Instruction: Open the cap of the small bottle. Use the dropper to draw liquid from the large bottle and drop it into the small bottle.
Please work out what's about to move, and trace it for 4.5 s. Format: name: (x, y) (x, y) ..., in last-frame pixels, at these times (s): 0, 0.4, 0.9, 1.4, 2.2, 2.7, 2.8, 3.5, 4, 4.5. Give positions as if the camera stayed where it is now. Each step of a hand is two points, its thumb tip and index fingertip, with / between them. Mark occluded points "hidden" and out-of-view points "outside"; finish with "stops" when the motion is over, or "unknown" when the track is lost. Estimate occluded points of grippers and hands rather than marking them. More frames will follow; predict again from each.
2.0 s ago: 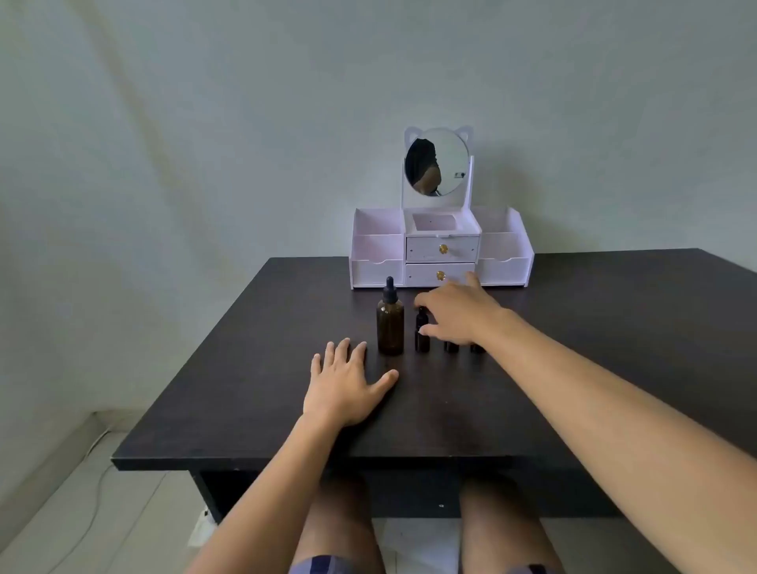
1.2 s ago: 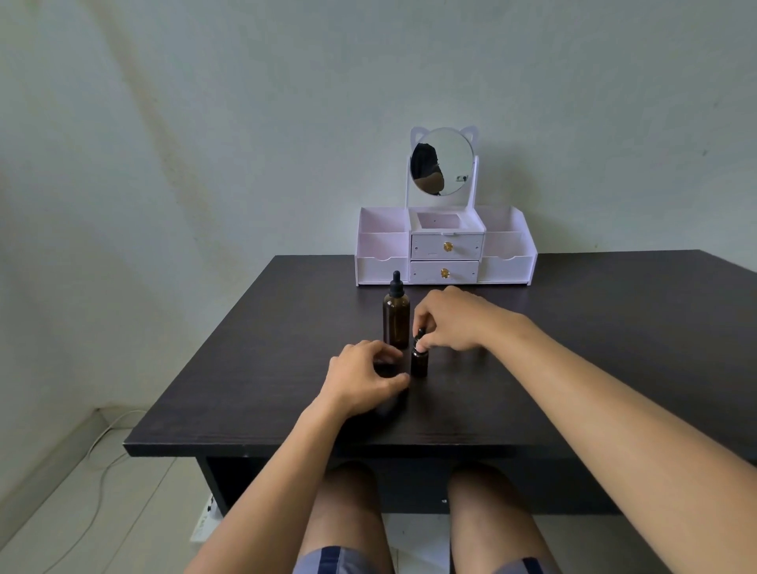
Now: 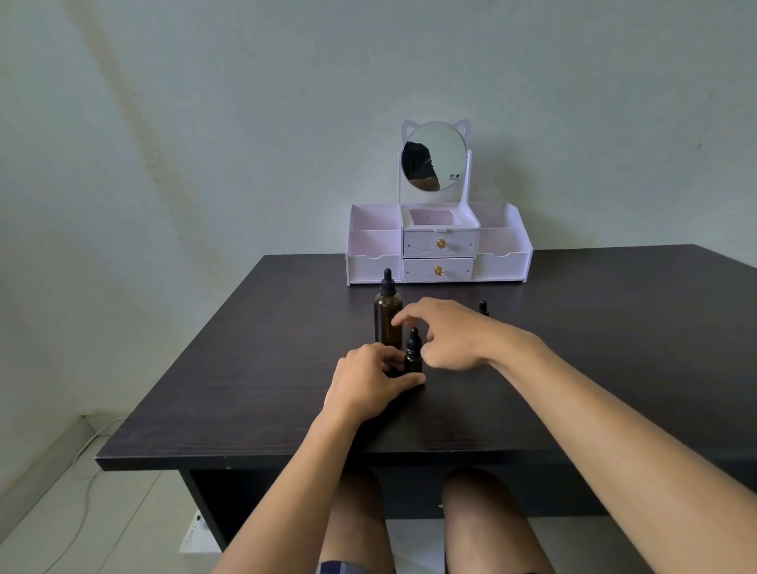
small black dropper cap: (414, 341) (414, 339) (414, 337) (449, 370) stops
left hand: (424, 375)/(406, 354) (424, 374)/(406, 354) (424, 374)/(408, 356) (424, 376)/(409, 358) (397, 337)/(375, 307) (401, 337)/(387, 322) stops
right hand: (419, 353)/(394, 331) (411, 345)/(392, 318) (405, 339)/(398, 321) (430, 356)/(437, 352) (417, 282)/(433, 286) (369, 294)/(397, 294) (371, 296)/(392, 294) (398, 281)/(379, 262) (387, 284)/(381, 243) (378, 276)/(381, 246)

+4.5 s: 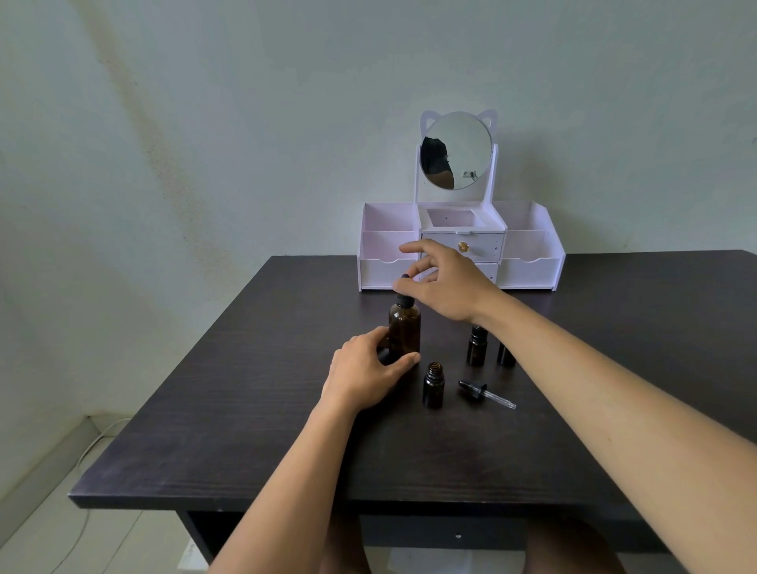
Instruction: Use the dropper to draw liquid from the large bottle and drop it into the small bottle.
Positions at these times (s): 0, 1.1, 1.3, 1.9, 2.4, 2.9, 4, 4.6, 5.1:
large black dropper cap with long glass pipette: (405, 297) (404, 295) (403, 278) (443, 220) (501, 255) (489, 291) (484, 297) (488, 280) (448, 220)
left hand: (418, 354)/(402, 337) (417, 354)/(402, 340) (417, 352)/(402, 337) (417, 354)/(401, 344) (415, 402)/(414, 380) (442, 401)/(428, 385) (441, 399)/(429, 383) (418, 406)/(413, 386) (419, 363)/(394, 352)
right hand: (395, 286)/(398, 251) (396, 275)/(402, 279) (401, 262)/(401, 267) (450, 205)/(449, 206) (509, 242)/(508, 249) (496, 277)/(496, 282) (491, 282)/(491, 285) (497, 261)/(496, 264) (455, 203)/(456, 204)

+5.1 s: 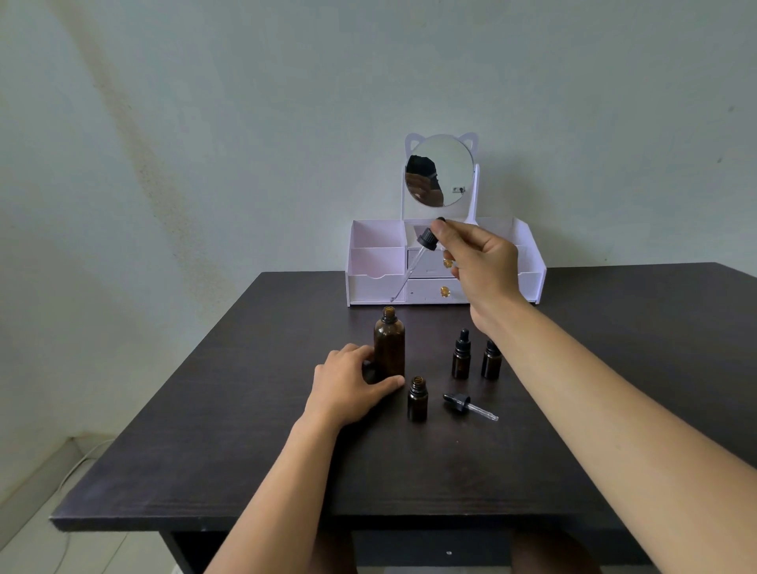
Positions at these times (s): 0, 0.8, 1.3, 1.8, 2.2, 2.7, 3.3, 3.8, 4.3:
large black dropper cap with long glass pipette: (428, 239) (391, 282) (405, 252) (472, 256) (469, 298) (460, 311) (442, 322) (442, 294) (426, 240)
left hand: (405, 378)/(380, 367) (402, 375)/(380, 358) (402, 376)/(380, 359) (388, 405)/(387, 383) (423, 412)/(413, 389) (424, 413)/(413, 390) (423, 414)/(413, 391) (420, 421)/(413, 393) (402, 378)/(380, 342)
right hand: (435, 223)/(436, 224) (389, 266)/(390, 267) (412, 234)/(410, 236) (484, 239)/(479, 248) (479, 283)/(477, 287) (469, 295)/(469, 295) (446, 306)/(447, 304) (447, 277)/(449, 275) (431, 224)/(433, 224)

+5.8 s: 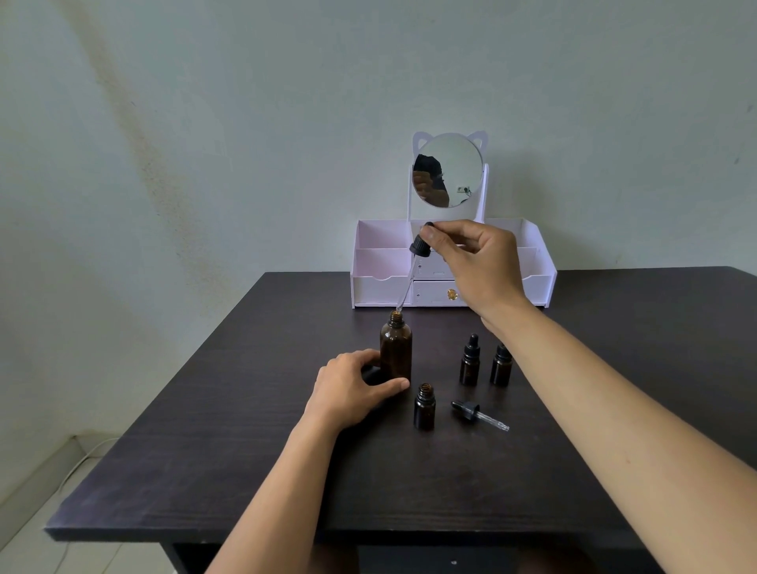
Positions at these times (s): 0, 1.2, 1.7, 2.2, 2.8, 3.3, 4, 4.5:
large black dropper cap with long glass pipette: (421, 245) (397, 309) (420, 251) (492, 270) (484, 316) (476, 321) (461, 325) (455, 264)
left hand: (407, 380)/(391, 363) (407, 380)/(391, 356) (408, 382)/(391, 362) (389, 403)/(385, 384) (432, 423)/(414, 394) (432, 423)/(414, 394) (434, 425)/(416, 396) (385, 406)/(372, 385)
right hand: (427, 227)/(427, 225) (396, 292)/(397, 292) (429, 234)/(426, 235) (502, 255)/(498, 259) (491, 300)/(491, 299) (486, 306)/(483, 302) (465, 307)/(464, 303) (460, 244)/(460, 240)

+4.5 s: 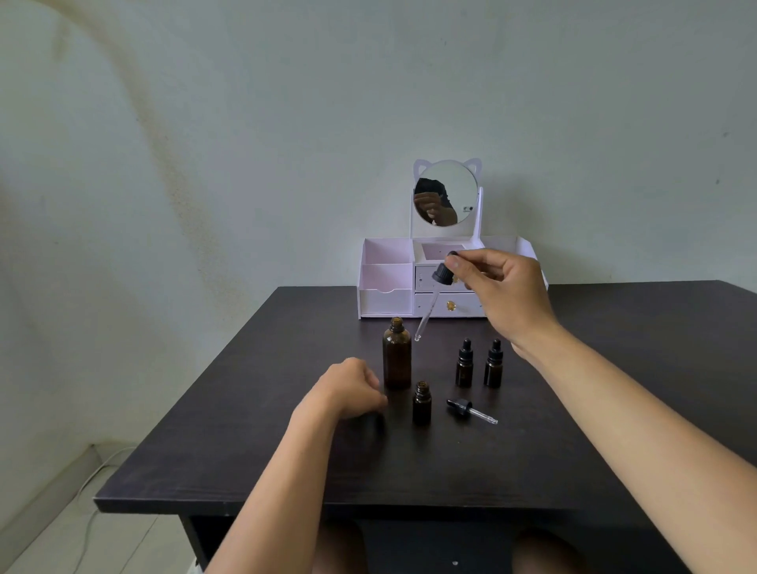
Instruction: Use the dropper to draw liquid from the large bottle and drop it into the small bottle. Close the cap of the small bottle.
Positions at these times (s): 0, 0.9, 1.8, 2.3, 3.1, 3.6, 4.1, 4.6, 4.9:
small black dropper cap: (465, 408) (465, 408) (462, 400) (430, 350) (423, 378) stops
large black dropper cap with long glass pipette: (444, 273) (401, 296) (396, 319) stops
left hand: (387, 403)/(375, 385) (405, 378)/(388, 360) (388, 394)/(373, 376) (431, 417)/(418, 395) (430, 417)/(413, 397) (430, 417)/(413, 398) (432, 418)/(416, 398) stops
right hand: (449, 258)/(449, 254) (402, 284)/(401, 284) (453, 407)/(459, 397) (428, 357)/(426, 347) (400, 385)/(438, 377) (404, 385)/(435, 385) (408, 380)/(428, 381) (405, 388)/(435, 391) (407, 395)/(427, 385)

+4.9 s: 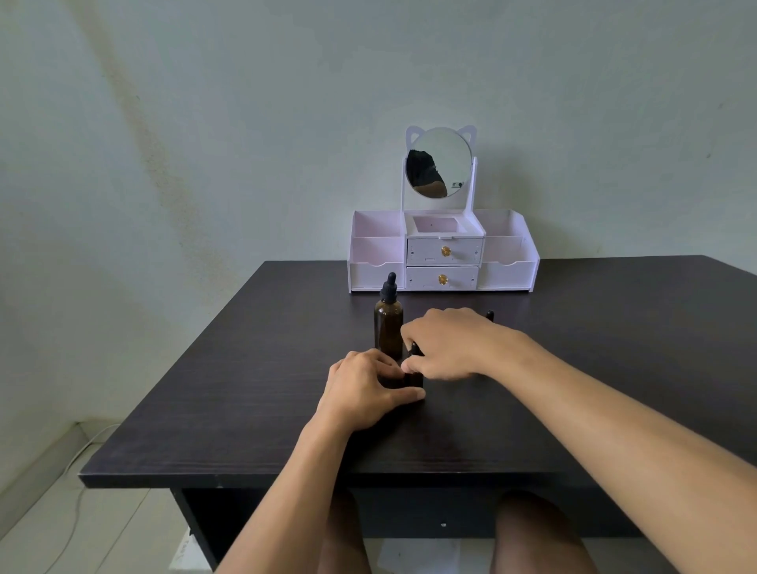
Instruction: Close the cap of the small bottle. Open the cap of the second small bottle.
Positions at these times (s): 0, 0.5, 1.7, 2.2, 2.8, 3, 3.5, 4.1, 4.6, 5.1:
small amber glass bottle: (414, 380) (415, 375) (425, 347) stops
small black dropper cap: (415, 354) (423, 346) (425, 325) stops
small amber glass bottle: hidden hidden (451, 346) (415, 381) stops
small black dropper cap: hidden hidden (457, 323) (416, 354) (415, 355) (414, 354) (413, 354) (413, 353) (418, 326) (449, 365)
left hand: (424, 389)/(410, 375) (423, 391)/(405, 375) (423, 389)/(411, 369) (430, 394)/(414, 377) (425, 391)/(410, 394) (426, 391)/(409, 396) (424, 390)/(408, 386) (424, 391)/(408, 389) (426, 390)/(409, 380) (433, 395)/(410, 374)
right hand: (400, 367)/(421, 357) (409, 355)/(421, 348) (451, 336)/(452, 325) (401, 373)/(422, 354) (395, 362)/(429, 355) (398, 367)/(426, 356) (402, 367)/(417, 357) (436, 359)/(405, 339) (408, 338)/(400, 325) (438, 369)/(436, 353)

